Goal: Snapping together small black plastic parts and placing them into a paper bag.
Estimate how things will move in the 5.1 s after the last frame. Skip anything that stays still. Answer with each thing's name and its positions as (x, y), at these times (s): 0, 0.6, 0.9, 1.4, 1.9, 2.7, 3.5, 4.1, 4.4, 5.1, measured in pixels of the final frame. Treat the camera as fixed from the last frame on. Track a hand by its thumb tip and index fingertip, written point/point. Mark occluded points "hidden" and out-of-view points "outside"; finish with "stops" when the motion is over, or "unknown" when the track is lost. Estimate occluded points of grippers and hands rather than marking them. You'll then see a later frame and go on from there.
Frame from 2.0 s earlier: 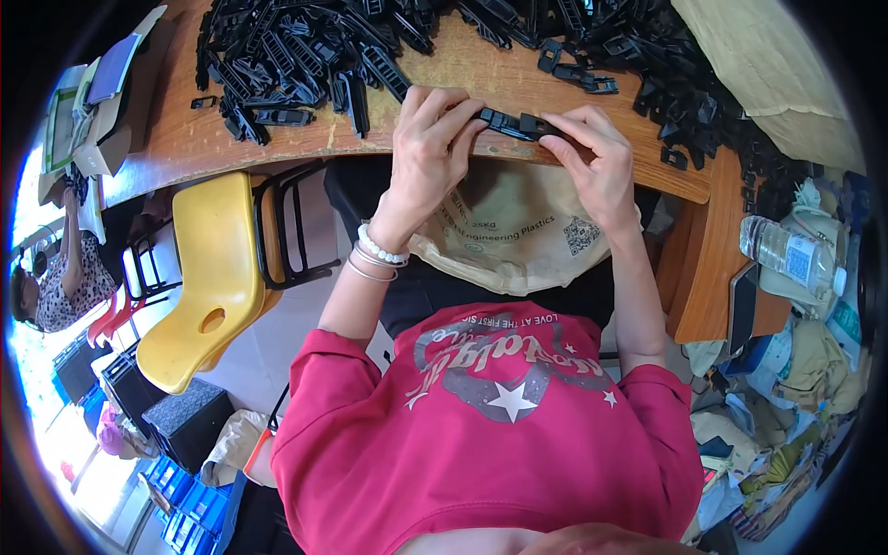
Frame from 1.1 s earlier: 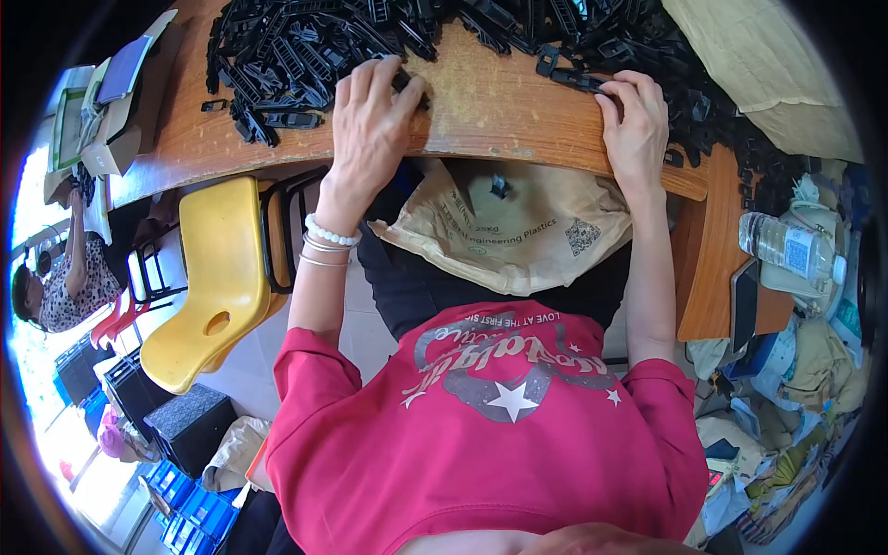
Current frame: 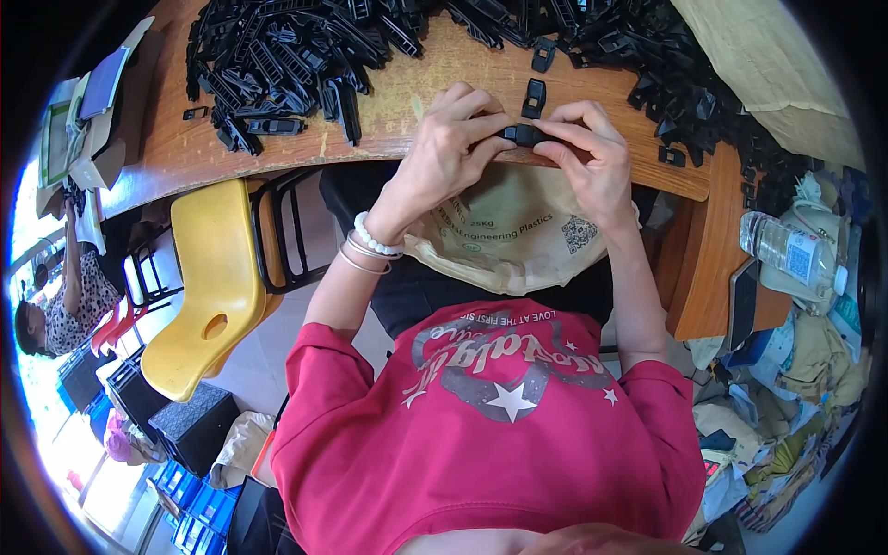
long black plastic clip: hidden (518, 85) (516, 121) (509, 125) hidden hidden hidden hidden hidden hidden
small black plastic cap: (542, 54) (586, 98) (589, 105) (543, 129) hidden hidden hidden hidden hidden hidden
long black plastic clip: hidden hidden hidden hidden hidden (519, 82) (544, 94) (549, 116) (546, 115) hidden
small black plastic cap: (534, 97) (534, 97) (534, 97) (534, 97) (552, 83) (605, 109) (608, 125) (591, 124) (586, 122) hidden
long black plastic clip: hidden hidden hidden hidden hidden hidden hidden (513, 54) (513, 54) (543, 106)
left hand: (503, 146)/(512, 123) (517, 93)/(520, 71) (505, 129)/(503, 104) (492, 134)/(497, 113) (482, 31)/outside (497, 89)/(502, 70) (526, 86)/(526, 76) (528, 118)/(530, 99) (526, 119)/(534, 98) (521, 106)/(525, 84)
right hand: (539, 149)/(538, 126) (589, 107)/(586, 78) (597, 116)/(581, 90) (542, 145)/(540, 121) (542, 94)/(560, 74) (607, 99)/(594, 79) (596, 126)/(606, 105) (586, 134)/(585, 110) (577, 133)/(578, 111) (646, 156)/(656, 152)

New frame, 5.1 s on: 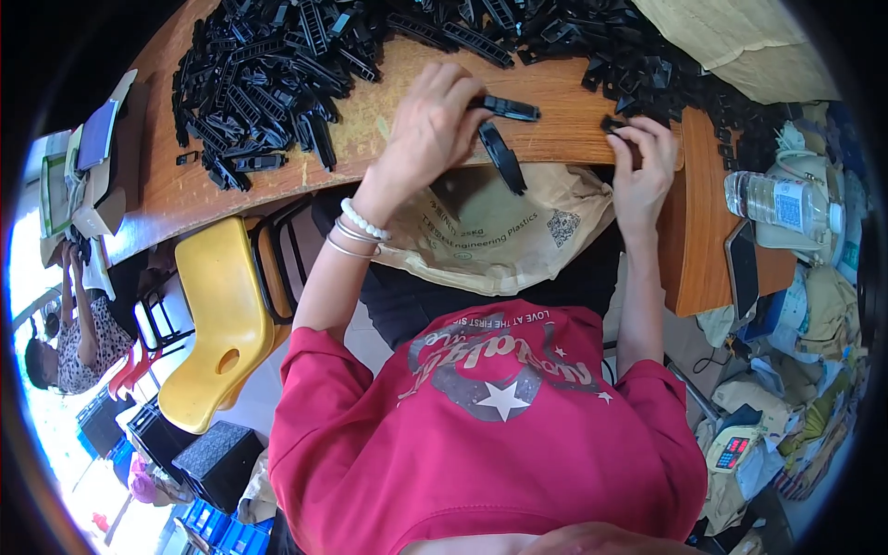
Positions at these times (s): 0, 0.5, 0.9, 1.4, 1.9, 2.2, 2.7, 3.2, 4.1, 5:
long black plastic clip: (502, 107) (505, 122) (504, 157) hidden hidden hidden hidden hidden hidden hidden
small black plastic cap: (613, 126) (544, 123) (524, 160) hidden hidden hidden hidden hidden hidden hidden
long black plastic clip: (479, 44) (479, 44) (479, 44) (491, 74) (473, 119) (483, 130) (480, 133) (475, 136) hidden hidden
small black plastic cap: hidden hidden hidden hidden hidden (553, 94) (530, 115) (511, 136) hidden hidden
long black plastic clip: (423, 32) (423, 32) (423, 32) (423, 32) (423, 32) (423, 32) (423, 32) (423, 32) (472, 81) (494, 138)
small black plastic cap: hidden hidden hidden hidden hidden hidden hidden hidden (595, 123) (514, 138)
left hand: (481, 111)/(480, 89) (481, 128)/(485, 108) (498, 132)/(497, 106) (477, 82)/(487, 54) (479, 131)/(471, 110) (471, 144)/(463, 122) (460, 144)/(460, 122) (457, 144)/(460, 124) (467, 92)/(471, 62) (488, 149)/(497, 129)
right hand: (613, 136)/(623, 130) (540, 135)/(537, 109) (539, 140)/(535, 122) (592, 95)/(599, 62) (587, 89)/(591, 79) (544, 97)/(551, 79) (526, 128)/(539, 107) (521, 148)/(520, 125) (584, 130)/(598, 122) (523, 152)/(518, 128)

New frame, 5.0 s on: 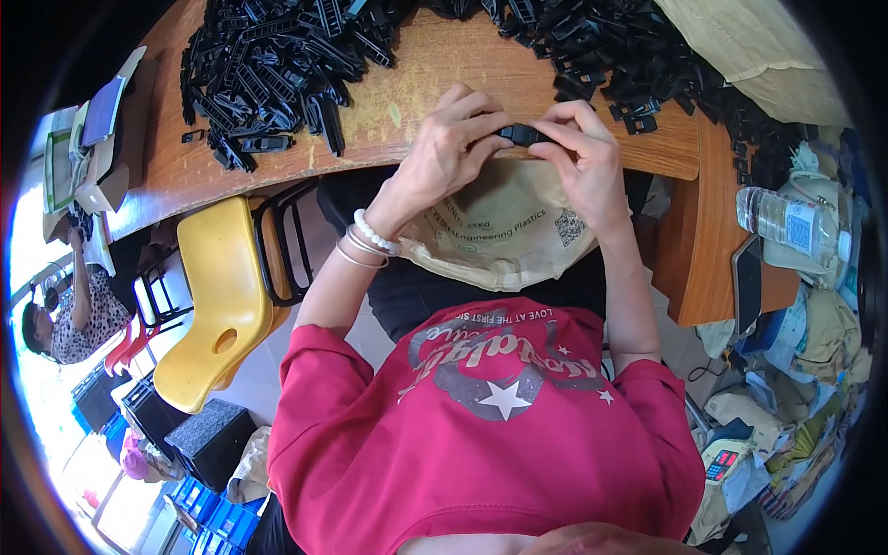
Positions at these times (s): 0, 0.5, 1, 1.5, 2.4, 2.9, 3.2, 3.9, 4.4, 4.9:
long black plastic clip: hidden (335, 119) (414, 111) (504, 166) (522, 190) (513, 181) (555, 183) (787, 328) hidden hidden
small black plastic cap: hidden (559, 100) (550, 100) (531, 160) (506, 181) (499, 169) (543, 169) hidden hidden hidden
small black plastic cap: hidden hidden hidden (555, 100) (555, 100) (555, 100) (555, 100) (555, 100) (555, 100) (528, 86)
left hand: (501, 143)/(511, 124) (350, 124)/(329, 125) (423, 126)/(404, 115) (496, 175)/(501, 155) (465, 182)/(450, 161) (279, 154)/(278, 149) (203, 143)/(201, 130) (181, 134)/(190, 135) (191, 135)/(188, 136) (368, 104)/(375, 79)
right hand: (536, 148)/(533, 124) (568, 118)/(576, 110) (552, 112)/(564, 99) (542, 180)/(556, 133) (519, 198)/(517, 172) (509, 193)/(505, 152) (553, 193)/(549, 162) (788, 320)/(796, 319) (801, 308)/(808, 303) (533, 103)/(544, 94)

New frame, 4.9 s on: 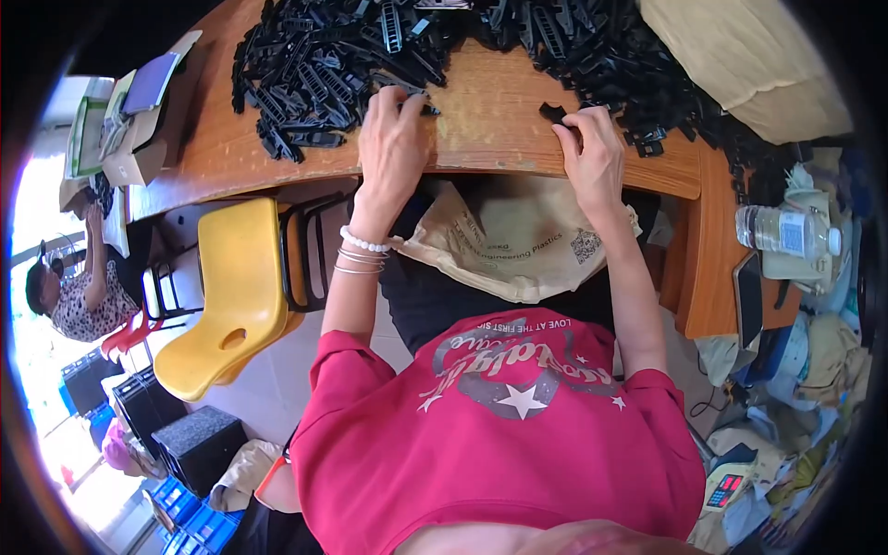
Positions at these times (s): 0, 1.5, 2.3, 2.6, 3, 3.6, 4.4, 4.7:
long black plastic clip: hidden hidden (428, 105) (464, 126) (510, 148) hidden hidden hidden
small black plastic cap: hidden hidden (565, 133) (572, 135) (540, 148) hidden hidden hidden
long black plastic clip: hidden hidden (438, 95) (438, 95) (438, 95) (463, 130) (507, 139) (509, 140)
small black plastic cap: hidden hidden hidden hidden hidden (643, 150) (546, 141) (543, 146)
left hand: (413, 117)/(423, 95) (447, 116)/(430, 90) (429, 145)/(432, 130) (448, 138)/(441, 125) (499, 157)/(500, 139) (480, 122)/(459, 109) (495, 150)/(494, 129) (492, 149)/(496, 130)
right hand: (557, 129)/(567, 121) (580, 150)/(575, 141) (565, 142)/(570, 124) (569, 145)/(575, 127) (543, 162)/(542, 140) (651, 160)/(651, 152) (549, 152)/(544, 125) (546, 160)/(544, 137)

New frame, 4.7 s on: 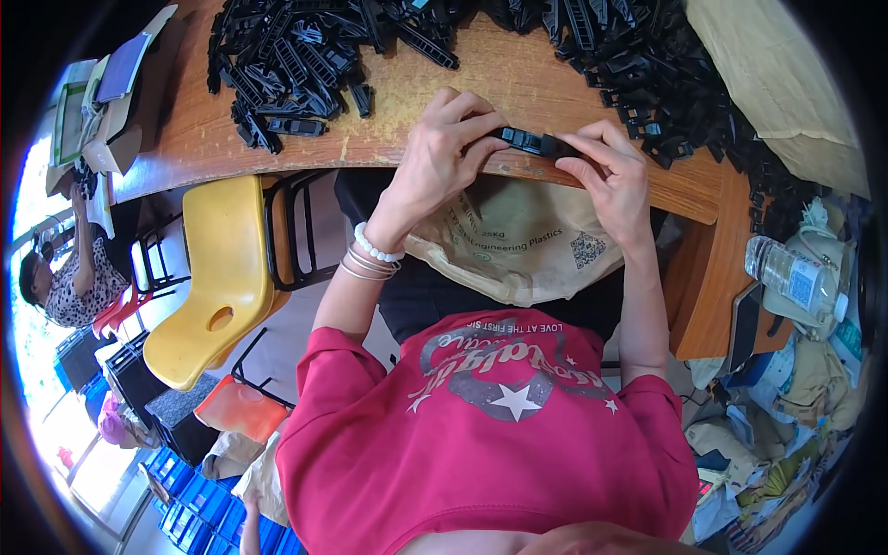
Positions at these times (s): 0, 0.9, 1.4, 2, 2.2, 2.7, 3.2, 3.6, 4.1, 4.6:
long black plastic clip: hidden (490, 92) (515, 136) (522, 144) (519, 148) hidden hidden hidden hidden hidden
small black plastic cap: hidden (617, 134) (585, 129) (556, 148) (538, 151) hidden hidden hidden hidden hidden
long black plastic clip: hidden hidden hidden hidden hidden (432, 19) (515, 139) (513, 138) hidden hidden
small black plastic cap: hidden hidden hidden hidden hidden (600, 117) (554, 140) (531, 139) hidden hidden
long black plastic clip: hidden hidden hidden hidden hidden hidden (502, 46) (502, 46) (513, 70) (496, 116)
small black plastic cap: hidden (571, 96) (571, 96) (571, 96) (571, 96) (571, 96) (571, 96) (571, 96) (568, 97) (539, 114)
left hand: (496, 143)/(503, 122) (488, 112)/(486, 81) (497, 143)/(499, 121) (507, 156)/(513, 134) (518, 166)/(520, 137) (434, 39)/(418, 27) (502, 150)/(502, 129) (506, 150)/(509, 129) (509, 80)/(507, 61) (484, 120)/(479, 101)
right hand: (557, 162)/(557, 136) (625, 143)/(636, 130) (587, 138)/(593, 129) (560, 160)/(561, 134) (548, 162)/(550, 143) (599, 127)/(605, 122) (561, 157)/(557, 125) (544, 153)/(536, 123) (579, 103)/(584, 93) (553, 122)/(545, 94)

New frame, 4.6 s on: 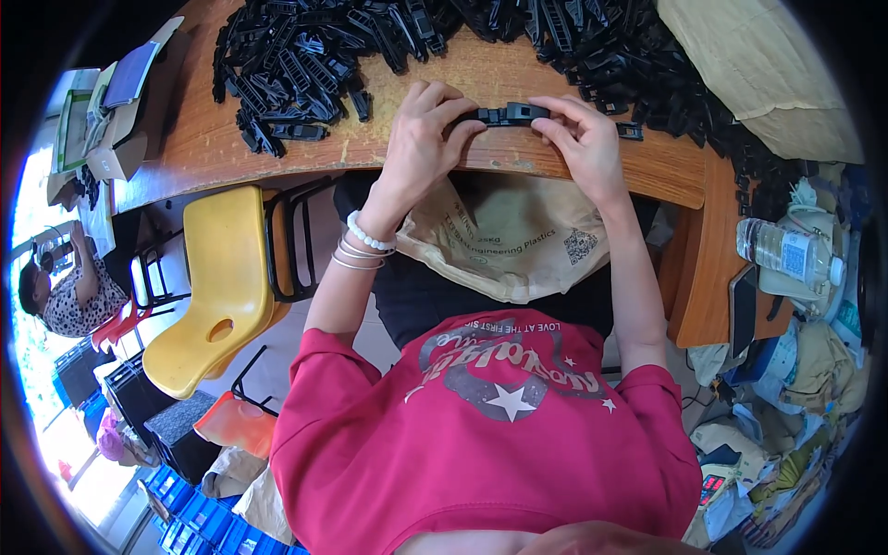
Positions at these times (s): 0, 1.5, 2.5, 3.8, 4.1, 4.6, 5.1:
long black plastic clip: hidden hidden hidden (524, 133) (517, 150) hidden hidden
small black plastic cap: hidden hidden (610, 109) (560, 137) (543, 159) hidden hidden
long black plastic clip: hidden hidden hidden (525, 64) (525, 64) (536, 106) (542, 121)
small black plastic cap: hidden hidden hidden hidden hidden (621, 105) (593, 127)
left hand: (475, 122)/(470, 104) (481, 134)/(477, 118) (481, 35)/(482, 10) (505, 138)/(509, 118) (519, 146)/(521, 124) (534, 121)/(533, 99) (540, 144)/(540, 129)
right hand: (540, 120)/(531, 95) (594, 140)/(601, 123) (611, 112)/(617, 103) (564, 147)/(561, 124) (560, 142)/(556, 126) (615, 115)/(613, 102) (595, 132)/(600, 108)

